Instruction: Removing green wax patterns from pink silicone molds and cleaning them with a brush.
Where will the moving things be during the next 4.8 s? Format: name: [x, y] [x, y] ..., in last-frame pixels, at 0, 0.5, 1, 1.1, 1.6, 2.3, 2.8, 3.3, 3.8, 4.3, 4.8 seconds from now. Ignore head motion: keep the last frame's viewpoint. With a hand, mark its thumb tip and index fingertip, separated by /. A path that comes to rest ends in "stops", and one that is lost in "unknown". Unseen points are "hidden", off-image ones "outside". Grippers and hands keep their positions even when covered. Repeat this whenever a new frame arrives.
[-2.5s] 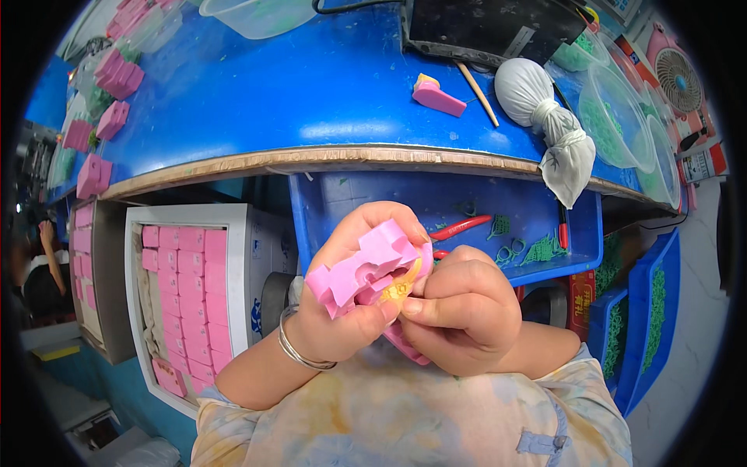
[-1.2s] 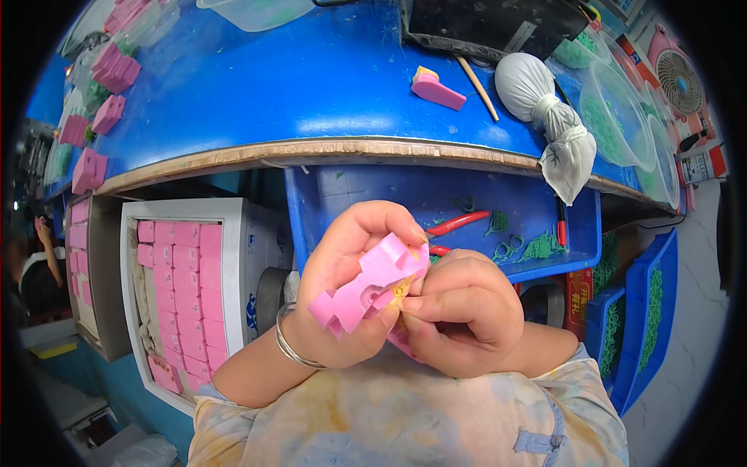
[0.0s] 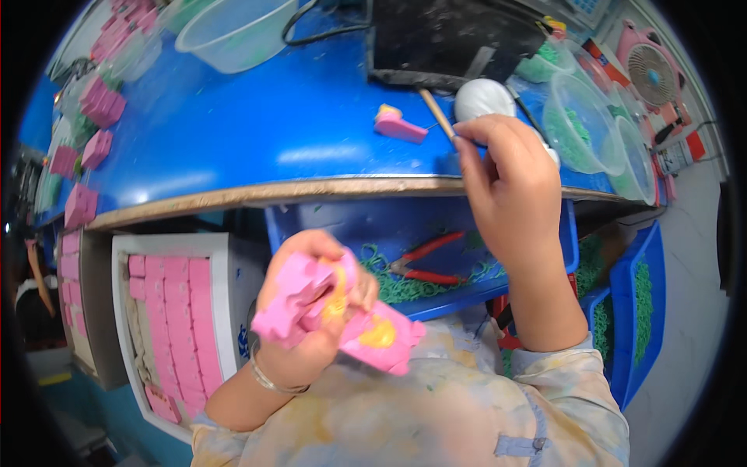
pink silicone mold with yellow cavity: [336, 315] [344, 331] [355, 344] [353, 343] [351, 340] [363, 343] [364, 339] [362, 333] stops
black-handled craft knife: [523, 109] [523, 109] [523, 109] [526, 125] [520, 138] [573, 269] [464, 363] [456, 400] [433, 387] [446, 384] [447, 385]
left hand: [349, 306]/[334, 248] [355, 330]/[351, 261] [361, 341]/[363, 276] [363, 339]/[361, 277] [360, 339]/[353, 274] [373, 349]/[368, 275] [378, 345]/[369, 272] [386, 351]/[372, 265] stops
right hand: [464, 148]/[471, 137] [544, 161]/[542, 142] [535, 153]/[542, 137] [537, 147]/[545, 134] [534, 164]/[536, 153] [635, 267]/[645, 258] [483, 381]/[464, 343] [435, 378]/[436, 370] [420, 357]/[430, 350] [430, 360]/[438, 345] [423, 357]/[422, 342]

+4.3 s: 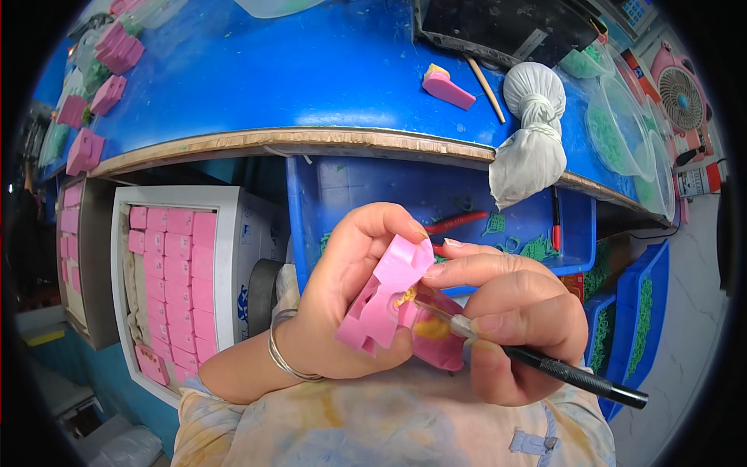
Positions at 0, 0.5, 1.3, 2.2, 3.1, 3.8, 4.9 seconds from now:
black-handled craft knife: [535, 357] [530, 361] [528, 362] [532, 363] [524, 369] [543, 338] [552, 348]
right hand: [472, 338]/[489, 321] [463, 334]/[472, 316] [465, 327]/[467, 315] [463, 325]/[472, 318] [456, 333]/[465, 322] [471, 298]/[473, 299] [472, 321]/[473, 310]

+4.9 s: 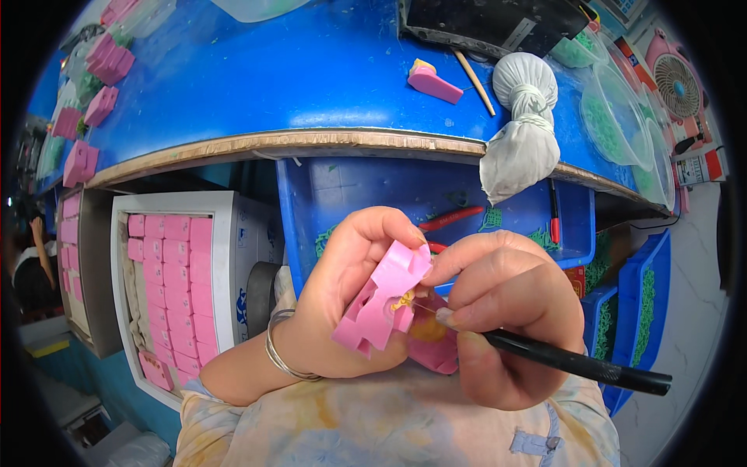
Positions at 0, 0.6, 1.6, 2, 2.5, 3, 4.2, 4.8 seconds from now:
pink silicone mold with yellow cavity: [391, 305] [391, 308] [391, 309] [391, 310] [388, 312] [385, 317] [382, 321] [387, 323]
black-handled craft knife: [543, 353] [544, 352] [542, 359] [537, 369] [554, 356] [552, 367] [551, 360] [563, 323]
left hand: [419, 315]/[413, 232] [410, 338]/[411, 239] unknown
right hand: [463, 322]/[463, 311] [465, 329]/[468, 315] [466, 326]/[469, 319] [462, 319]/[463, 324] [477, 326]/[475, 323] [471, 334]/[474, 330] [464, 331]/[471, 325] [468, 316]/[478, 313]

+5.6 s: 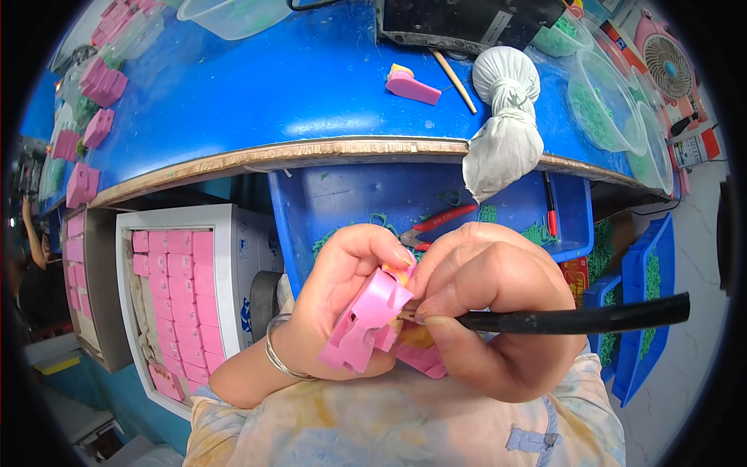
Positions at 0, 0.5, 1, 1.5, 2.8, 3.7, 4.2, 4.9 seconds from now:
pink silicone mold with yellow cavity: [375, 321] [374, 324] [374, 300] [372, 286] [325, 264] [333, 255] [352, 249] [371, 262]
small pink and yellow mold insert: [411, 85] [411, 85] [411, 85] [411, 85] [411, 85] [411, 85] [411, 85] [378, 68]
black-handled craft knife: [549, 321] [549, 313] [570, 316] [565, 133] hidden [541, 75] stops
white knotted cloth powder pouch: [507, 111] [507, 111] [507, 111] [507, 111] [507, 111] [474, 273] [434, 219] [531, 103]
left hand: [399, 359]/[390, 256] [401, 360]/[391, 260] [396, 306]/[390, 231] [369, 284]/[385, 244] [269, 215]/[328, 209] [273, 188]/[351, 189] [298, 180]/[370, 182] [368, 260]/[366, 218]
right hand: [439, 308]/[442, 311] [439, 306]/[443, 308] [496, 315]/[507, 295] [562, 144]/[570, 120] [488, 125]/[539, 72] [446, 308]/[497, 233] [451, 246]/[495, 202] [410, 111]/[398, 94]

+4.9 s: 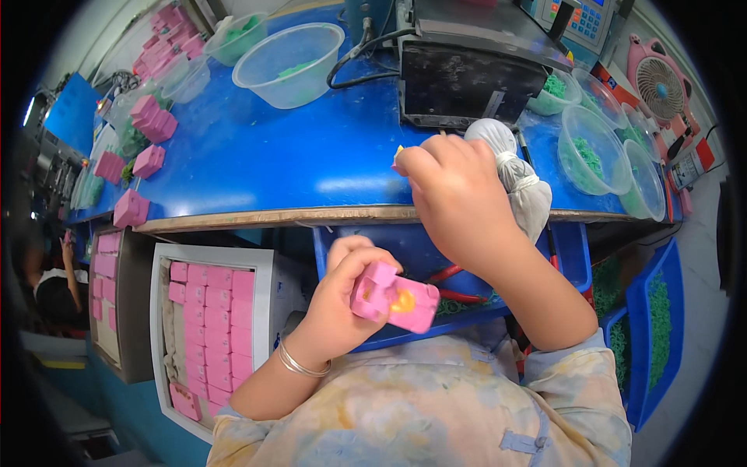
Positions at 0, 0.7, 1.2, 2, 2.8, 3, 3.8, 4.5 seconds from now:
pink silicone mold with yellow cavity: [393, 300] [384, 310] [406, 344] [392, 323] [406, 302] [403, 307] [396, 314] [296, 194]
small pink and yellow mold insert: [399, 159] [391, 285] hidden hidden hidden hidden hidden hidden
left hand: [390, 300]/[390, 266] [360, 300]/[380, 267] [414, 337]/[412, 306] [396, 296]/[391, 274] [396, 298]/[386, 270] [399, 301]/[391, 260] [399, 344]/[416, 287] [301, 236]/[303, 160]
right hand: [423, 183]/[414, 171] [405, 316]/[423, 289] [381, 287]/[408, 294] [386, 322]/[385, 308] [413, 285]/[410, 264] [411, 292]/[406, 267] [403, 332]/[399, 279] [549, 74]/[505, 83]

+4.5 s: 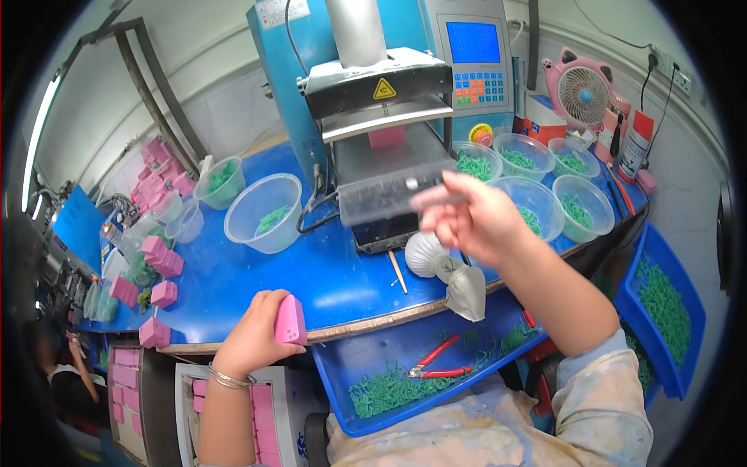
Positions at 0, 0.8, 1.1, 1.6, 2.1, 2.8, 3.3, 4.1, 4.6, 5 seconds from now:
pink silicone mold with yellow cavity: [289, 320] [281, 296] [349, 369] [356, 354] [400, 168] [383, 138] hidden hidden hidden hidden
clear plastic plate: [394, 189] [340, 394] [362, 361] [380, 369] [414, 242] [390, 173] [391, 174] hidden hidden hidden
closed pink silicone mold block: [386, 137] [296, 292] [296, 292] [296, 292] [299, 288] [299, 288] [290, 287] [150, 385] [203, 420] hidden
left hand: [300, 351]/[289, 294] [314, 320]/[278, 277] [368, 395]/[352, 376] [376, 397]/[361, 366] [319, 302]/[300, 273] [314, 300]/[281, 265] [305, 294]/[256, 263] [168, 382]/[136, 383] [208, 421]/[202, 415] [233, 417]/[215, 404]
right hand: [448, 177]/[415, 201] [397, 422]/[363, 401] [400, 413]/[367, 398] [415, 419]/[384, 398] [491, 264]/[430, 239] [432, 162]/[411, 190] [415, 164]/[434, 197] [471, 142]/[466, 158] unknown

